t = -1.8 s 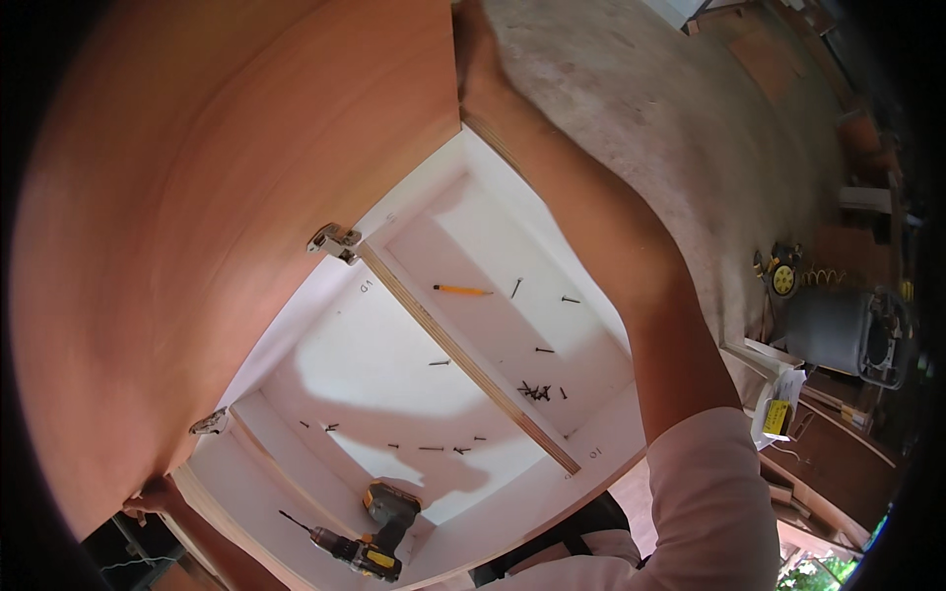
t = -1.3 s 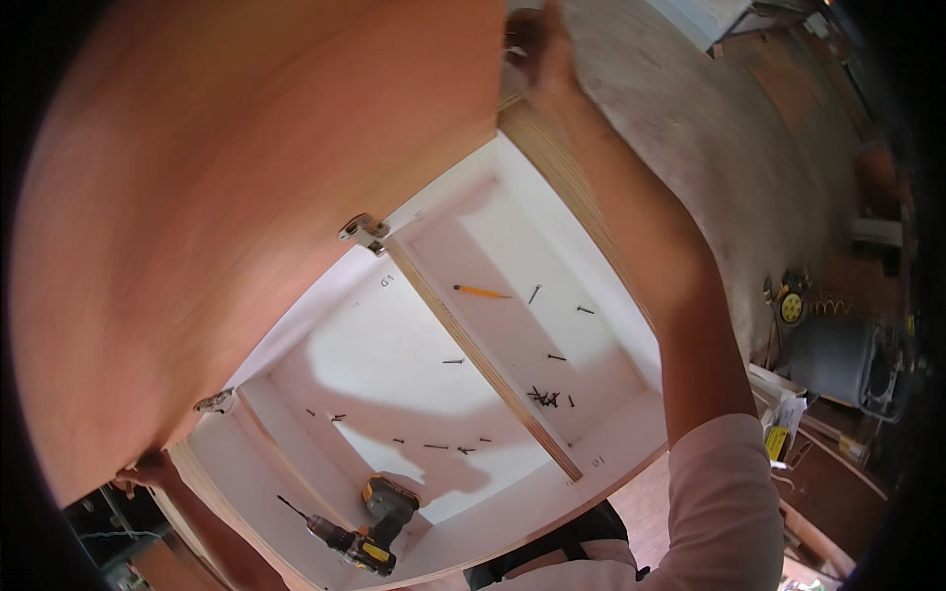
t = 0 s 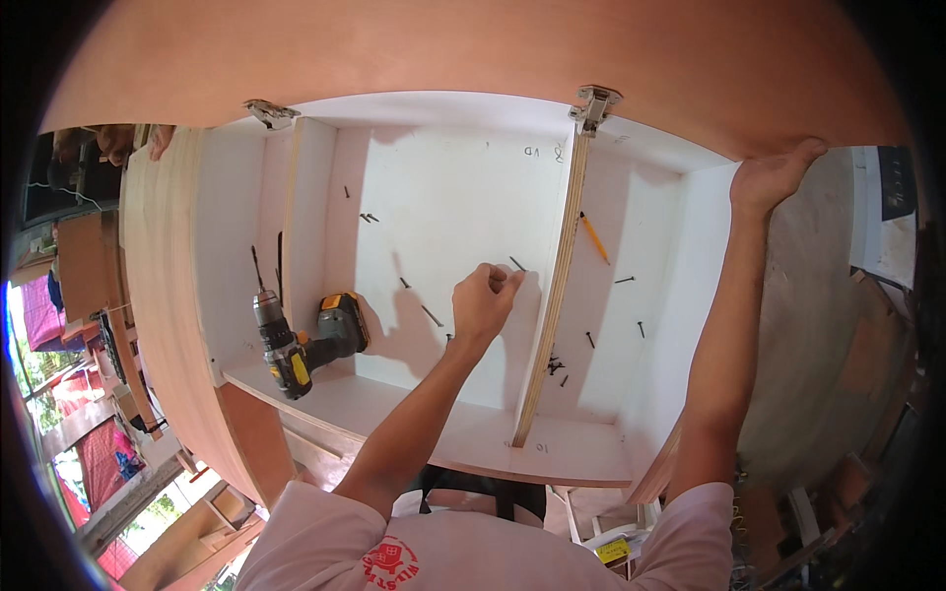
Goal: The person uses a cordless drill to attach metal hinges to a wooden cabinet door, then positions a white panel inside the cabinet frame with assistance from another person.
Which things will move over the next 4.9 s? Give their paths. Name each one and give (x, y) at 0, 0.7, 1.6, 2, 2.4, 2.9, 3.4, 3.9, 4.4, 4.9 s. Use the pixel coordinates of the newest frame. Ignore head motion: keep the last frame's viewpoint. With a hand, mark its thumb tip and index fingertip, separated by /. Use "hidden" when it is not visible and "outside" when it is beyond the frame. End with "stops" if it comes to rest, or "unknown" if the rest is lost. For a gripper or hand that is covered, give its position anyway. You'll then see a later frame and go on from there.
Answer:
wooden cabinet door with hinges: (473, 37) (677, 48) (755, 54) (738, 60) (744, 74) (742, 65) (739, 63) (741, 58) (745, 54) (755, 72)
black screw: (517, 264) (517, 264) (568, 229) (623, 128) (625, 123) (628, 121) hidden hidden hidden hidden
left hand: (515, 277)/(501, 282) (454, 277)/(448, 281) (575, 228)/(562, 216) (618, 140)/(617, 140) (625, 136)/(631, 137) (625, 132)/(631, 131) (619, 119)/(630, 126) (614, 110)/(630, 118) (616, 113)/(630, 119) (616, 118)/(631, 124)
right hand: (828, 149)/(811, 105) (819, 125)/(823, 100) (826, 147)/(782, 100) (825, 134)/(818, 104) (831, 136)/(834, 105) (833, 138)/(827, 100) (832, 133)/(829, 102) (836, 139)/(818, 84) (835, 139)/(825, 102) (828, 132)/(813, 99)

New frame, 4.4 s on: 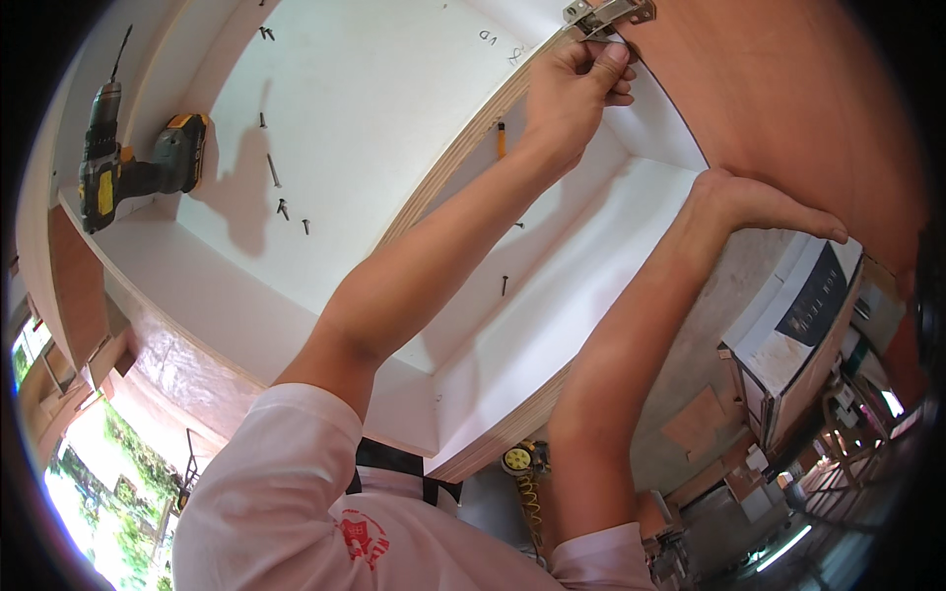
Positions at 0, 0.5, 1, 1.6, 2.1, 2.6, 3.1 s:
wooden cabinet door with hinges: (798, 103) (797, 123) (786, 105) hidden hidden hidden hidden
black screw: (504, 284) (504, 284) (500, 287) (72, 199) hidden hidden hidden
left hand: (621, 45)/(629, 63) (617, 49)/(627, 68) (493, 280)/(506, 272) (88, 209)/(92, 188) unknown
right hand: (843, 235)/(835, 204) (839, 224)/(825, 192) (816, 207)/(793, 164) (804, 215)/(787, 190) outside/(708, 3) unknown

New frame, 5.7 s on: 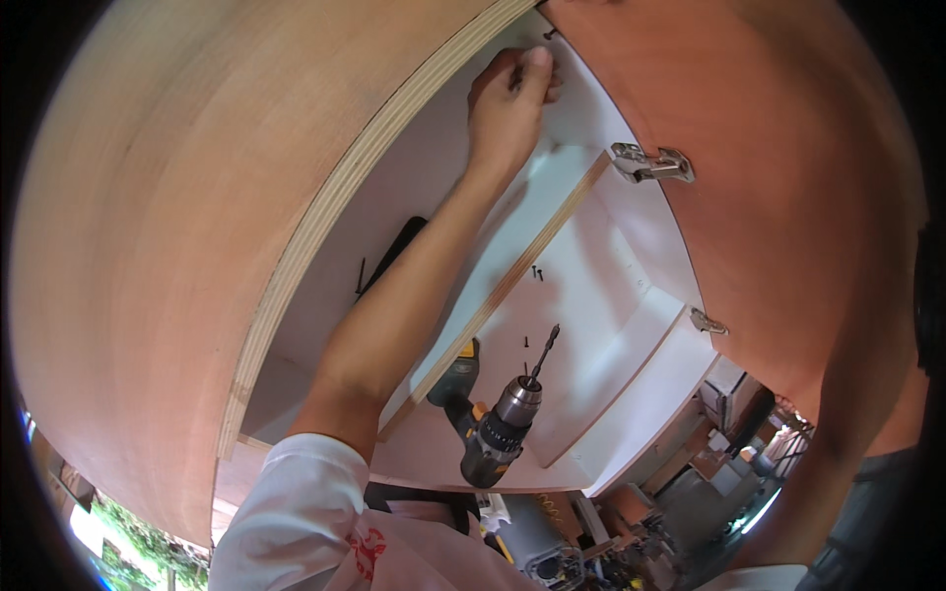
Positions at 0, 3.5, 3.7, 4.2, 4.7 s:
wooden cabinet door with hinges: (776, 192) (779, 258) (786, 237) (768, 116) (759, 132)
right hand: (751, 16)/outside (715, 327)/(724, 319) (712, 329)/(729, 323) (723, 335)/(735, 328) (720, 334)/(733, 328)

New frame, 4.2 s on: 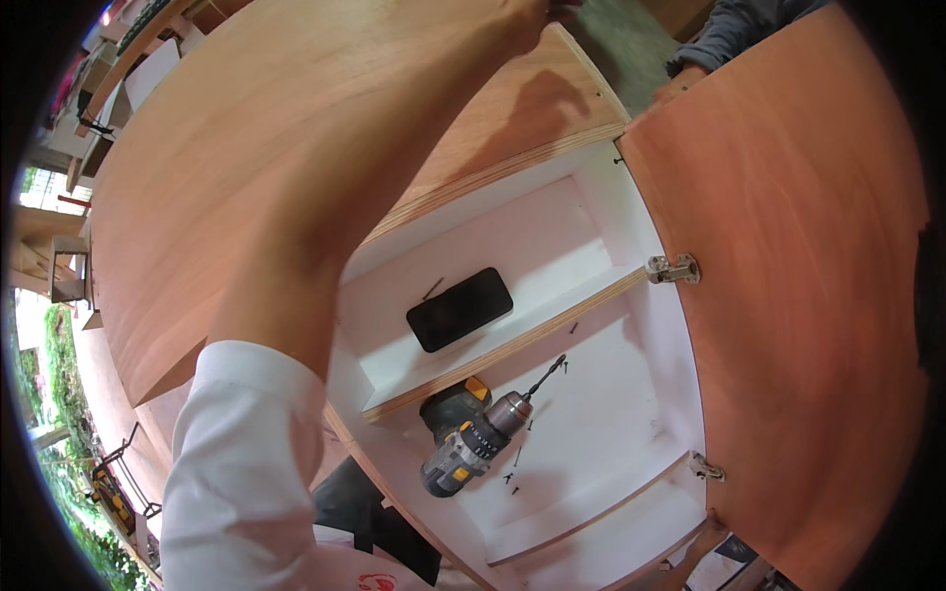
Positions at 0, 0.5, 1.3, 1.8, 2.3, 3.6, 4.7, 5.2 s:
gray and yellow cordless drill: (464, 443) (464, 443) (464, 443) (469, 447) (451, 419) (444, 413) (495, 413) (504, 391)
wooden cabinet door with hinges: (806, 288) (796, 306) (787, 354) (802, 358) stops
left hand: outside outside/(695, 30) (645, 41)/(624, 63) (450, 470)/(444, 407) (443, 450)/(452, 404) (427, 457)/(432, 424) (488, 450)/(487, 373) (518, 420)/(514, 344)
right hand: (719, 504)/(734, 500) (717, 502)/(732, 499) (716, 505)/(733, 503) (631, 518)/(641, 514) (507, 473)/(521, 468) (529, 519)/(527, 520) (610, 376)/(600, 372) (656, 325)/(646, 314)

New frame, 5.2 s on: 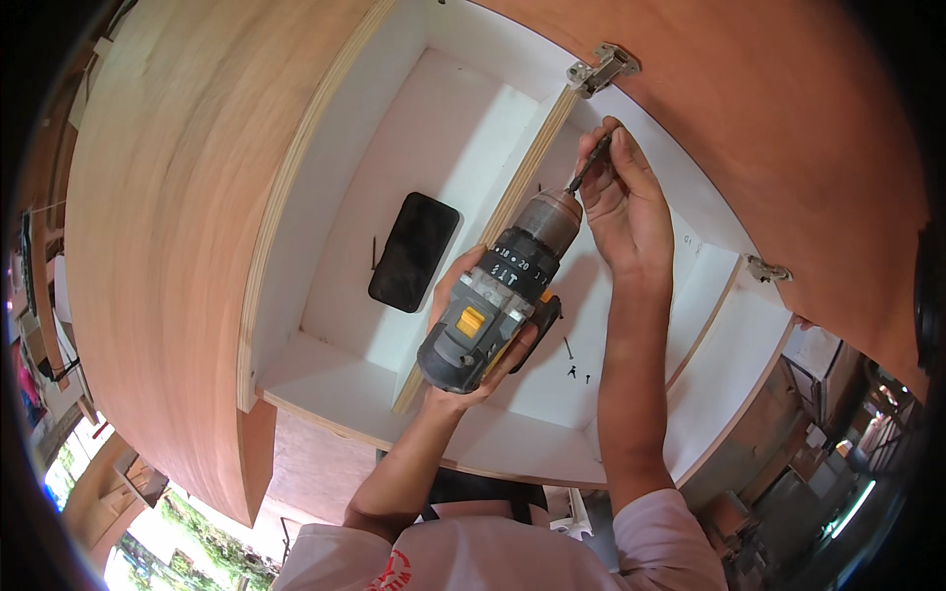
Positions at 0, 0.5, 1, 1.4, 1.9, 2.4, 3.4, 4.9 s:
gray and yellow cordless drill: (488, 310) (463, 309) (484, 309) (471, 307) (464, 302) (460, 304) (402, 284) (537, 342)
black screw: (608, 136) (581, 142) (610, 192) (686, 228) (742, 260) (774, 282) hidden hidden
left hand: (528, 327)/(468, 251) (499, 317)/(486, 276) (484, 319)/(485, 267) (465, 318)/(455, 257) (451, 300)/(439, 264) (446, 298)/(431, 266) (385, 276)/(371, 248) (170, 107)/(214, 101)
right hand: (619, 132)/(600, 125) (592, 137)/(575, 135) (628, 186)/(610, 177) (594, 162)/(585, 151) (713, 290)/(709, 283) (774, 287)/(771, 279) (755, 367)/(761, 370) (688, 355)/(678, 356)

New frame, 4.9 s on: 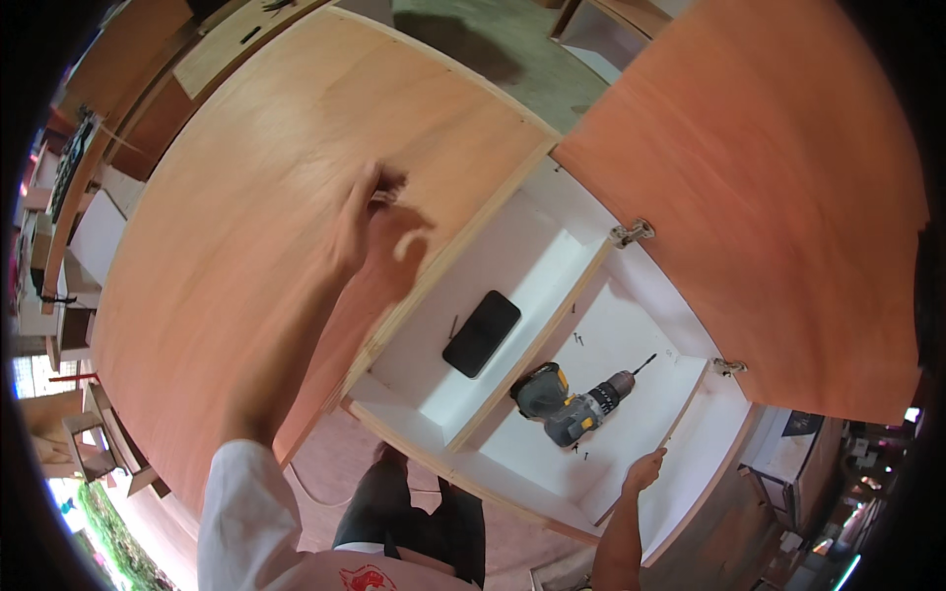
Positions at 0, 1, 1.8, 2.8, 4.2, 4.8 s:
gray and yellow cordless drill: (566, 412) (566, 412) (566, 412) (566, 412) (587, 410) (570, 369)
wooden cabinet door with hinges: (769, 207) (737, 209) (751, 231) stops
left hand: (373, 164)/(397, 178) (575, 60)/(593, 85) (533, 57)/(551, 78) (527, 64)/(538, 76) (597, 425)/(589, 375) (593, 383)/(567, 334)
right hand: (663, 450)/(654, 455) (661, 454)/(652, 458) (658, 452)/(650, 453) (659, 450)/(648, 452) (671, 349)/(656, 342) (660, 264)/(642, 259)

